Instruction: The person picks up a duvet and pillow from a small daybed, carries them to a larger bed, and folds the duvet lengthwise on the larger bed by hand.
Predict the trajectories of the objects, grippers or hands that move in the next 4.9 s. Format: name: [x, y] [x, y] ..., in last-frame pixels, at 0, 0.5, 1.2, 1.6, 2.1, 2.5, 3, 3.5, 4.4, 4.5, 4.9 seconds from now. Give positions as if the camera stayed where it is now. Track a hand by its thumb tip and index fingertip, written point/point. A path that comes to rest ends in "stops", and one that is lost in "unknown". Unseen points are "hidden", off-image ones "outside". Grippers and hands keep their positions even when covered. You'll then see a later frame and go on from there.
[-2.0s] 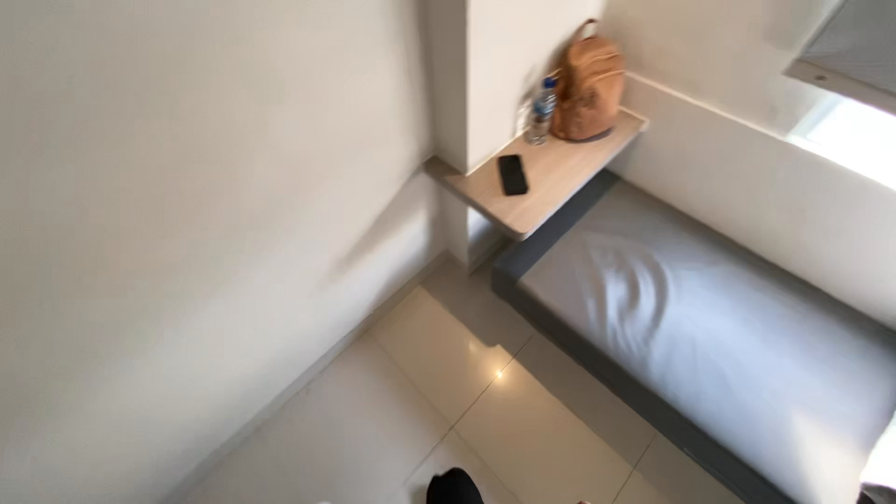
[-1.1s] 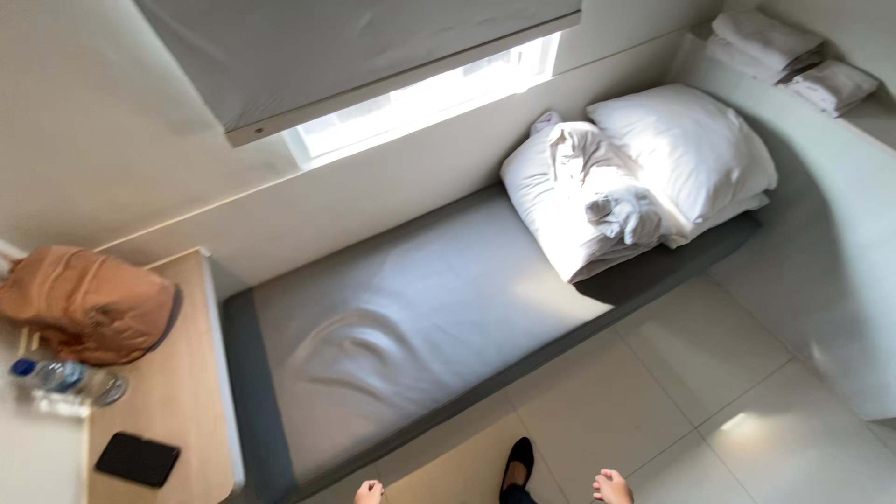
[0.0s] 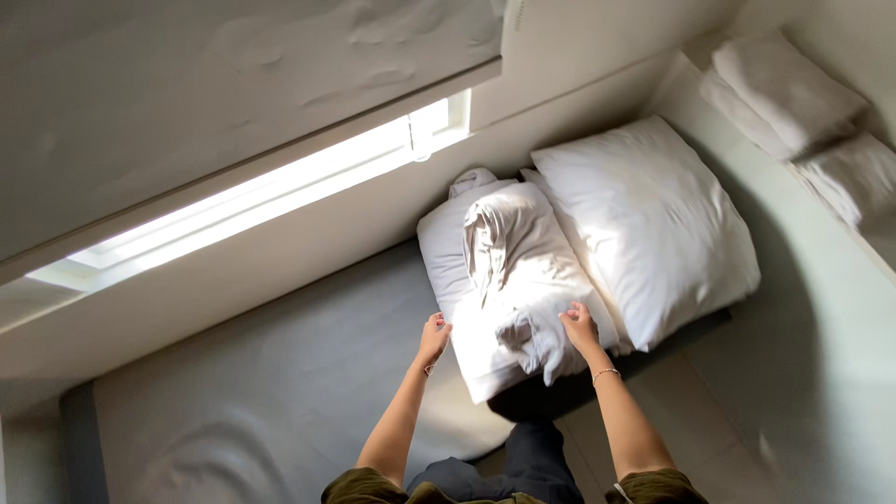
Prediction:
white duvet: [510, 280] [513, 272] [521, 258] [528, 298] [605, 415] outside outside outside outside outside outside
left hand: [453, 325]/[444, 315] [485, 290]/[444, 290] [486, 280]/[446, 287] [495, 316]/[453, 303] [550, 411]/[525, 371] outside/[638, 481] outside outside outside outside outside
right hand: [556, 315]/[568, 306] [539, 258]/[568, 249] [542, 252]/[578, 237] [569, 294]/[608, 270] [648, 462]/[695, 473] outside outside outside outside outside outside

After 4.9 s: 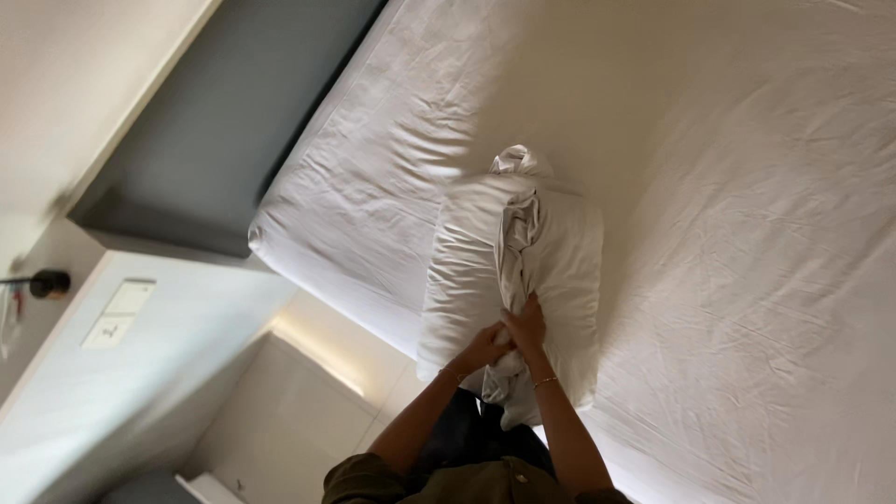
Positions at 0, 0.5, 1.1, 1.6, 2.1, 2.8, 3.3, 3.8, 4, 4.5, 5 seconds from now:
white duvet: [512, 287] [517, 289] [530, 303] [527, 300] [507, 284] [513, 266] [478, 231] [443, 258] [445, 262] [456, 267] [456, 253]
left hand: [515, 339]/[513, 320] [535, 340]/[512, 316] [577, 365]/[558, 341] [574, 343]/[558, 306] [531, 297]/[522, 304] [500, 221]/[493, 199] [461, 218]/[460, 226] [416, 265]/[432, 266] [411, 302]/[422, 277] [424, 265]/[437, 224] [428, 229]/[421, 212]
right hand: [493, 304]/[530, 288] [573, 325]/[593, 322] [582, 327]/[603, 323] [545, 293]/[561, 297] [504, 321]/[557, 289] [524, 265]/[547, 265] [503, 197]/[502, 190] [405, 243]/[401, 242] [401, 268]/[406, 250] [457, 319]/[482, 333] [478, 276]/[502, 293]

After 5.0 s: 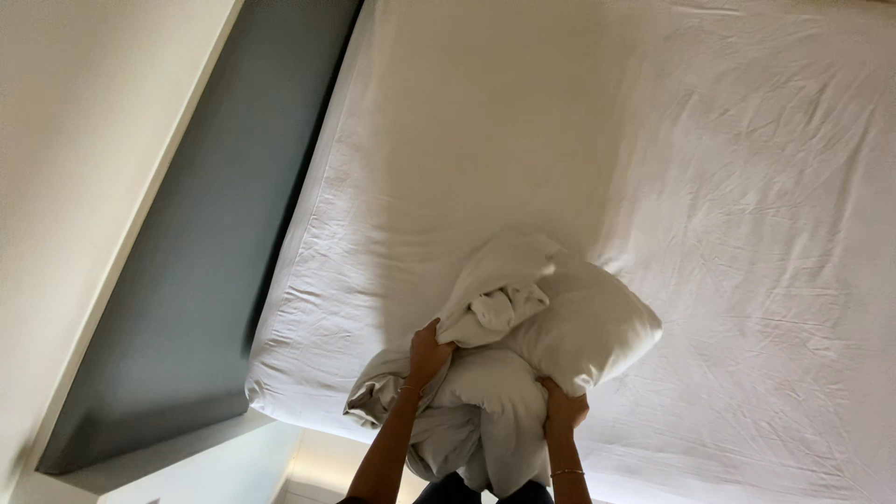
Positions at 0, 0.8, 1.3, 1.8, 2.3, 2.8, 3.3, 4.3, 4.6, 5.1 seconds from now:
white duvet: [501, 357] [483, 318] [491, 314] [476, 316] [494, 331] [538, 323] [568, 322] [525, 291] [530, 294] [519, 312]
left hand: [464, 341]/[448, 323] [388, 342]/[351, 331] [387, 320]/[369, 309] [503, 397]/[483, 387] [534, 389]/[515, 402] [655, 393]/[619, 384] [641, 454]/[640, 446] [399, 364]/[403, 384] [386, 357]/[386, 363] [396, 380]/[373, 393]
right hand: [536, 377]/[562, 383] [568, 343]/[601, 332] [544, 361]/[556, 355] [545, 364]/[544, 365] [575, 433]/[569, 399] [675, 400]/[673, 373] [708, 384]/[750, 351] [558, 362]/[568, 383] [559, 368]/[558, 370] [516, 402]/[519, 407]

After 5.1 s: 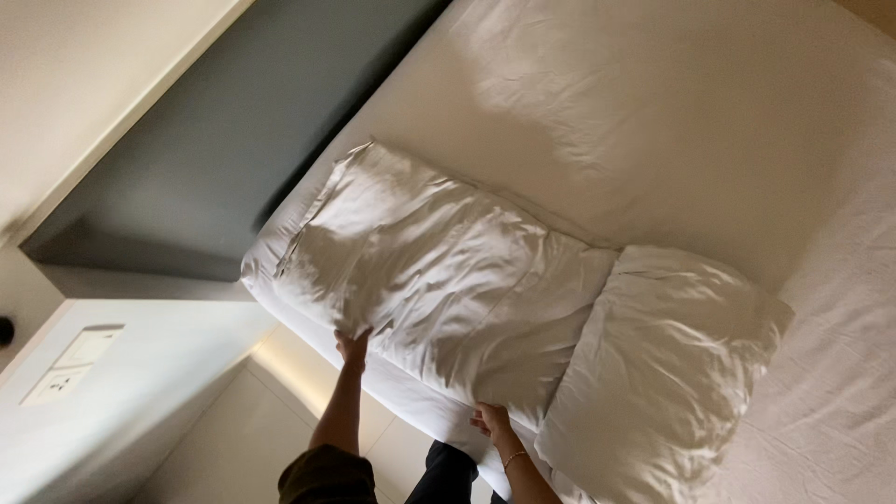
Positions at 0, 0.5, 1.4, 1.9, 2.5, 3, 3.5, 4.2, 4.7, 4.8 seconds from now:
white duvet: [525, 315] [530, 329] [626, 389] [631, 391] [610, 399] [599, 380] [710, 482] outside outside outside
left hand: [372, 323]/[345, 324] [597, 423]/[557, 392] outside outside/[714, 502] outside outside outside outside outside outside
right hand: [478, 399]/[478, 405] [589, 449]/[634, 420] outside outside outside outside outside outside outside outside

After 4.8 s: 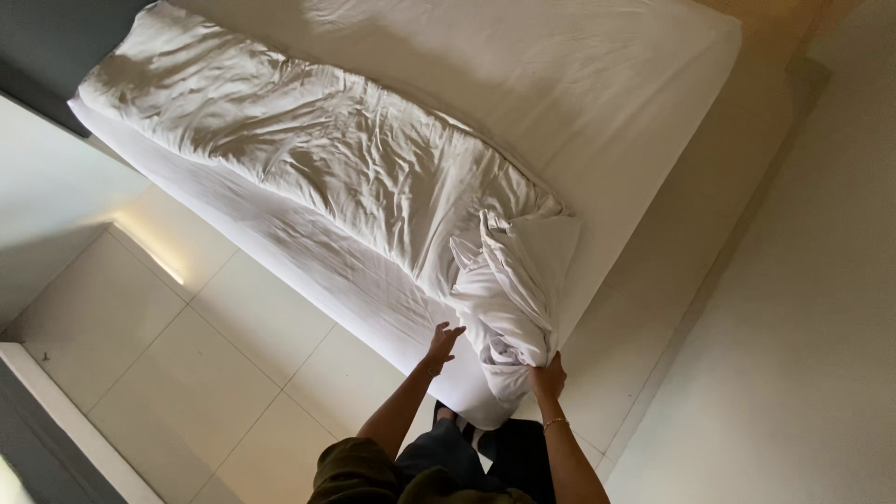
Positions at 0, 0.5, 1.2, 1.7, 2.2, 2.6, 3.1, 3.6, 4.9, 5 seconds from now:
white duvet: [357, 168] [393, 165] [443, 199] [434, 191] [398, 151] [421, 149] [434, 144] [415, 137] [442, 96] [426, 108]
left hand: [469, 328]/[449, 326] [500, 293]/[467, 309] [509, 292]/[469, 292] [536, 307]/[516, 299] [552, 323]/[553, 305] [528, 234]/[514, 245] [563, 219]/[547, 220] [567, 242]/[541, 244] [573, 189]/[566, 190] [545, 234]/[540, 237]
right hand: [529, 363]/[549, 353] [527, 345]/[548, 302] [608, 308]/[636, 310] [561, 275]/[581, 278] [499, 238]/[498, 245] [530, 236]/[526, 228] [541, 180]/[534, 203] [507, 162]/[501, 159] [550, 153]/[523, 153] [559, 156]/[529, 163]

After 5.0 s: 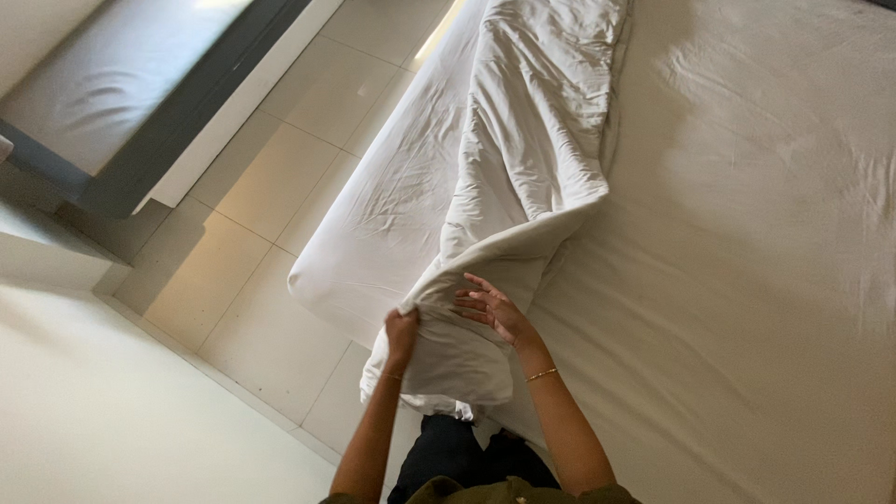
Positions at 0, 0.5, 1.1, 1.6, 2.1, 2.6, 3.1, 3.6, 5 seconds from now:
white duvet: [525, 161] [462, 193] [474, 193] [468, 186] [476, 166] [438, 163] [427, 169] [393, 146] [397, 146]
left hand: [418, 309]/[423, 309] [253, 251]/[255, 254] [419, 329]/[391, 292] [372, 319]/[373, 311] [368, 327]/[363, 323] [352, 328]/[351, 320] [306, 283]/[310, 280] [282, 203]/[301, 201] [303, 178]/[304, 185]
right hand: [470, 293]/[473, 270] [490, 340]/[493, 345] [463, 328]/[493, 346] [470, 328]/[480, 333] [487, 370]/[489, 367] [336, 287]/[358, 275] [336, 295]/[349, 296] [329, 297]/[336, 285] [285, 202]/[303, 202]

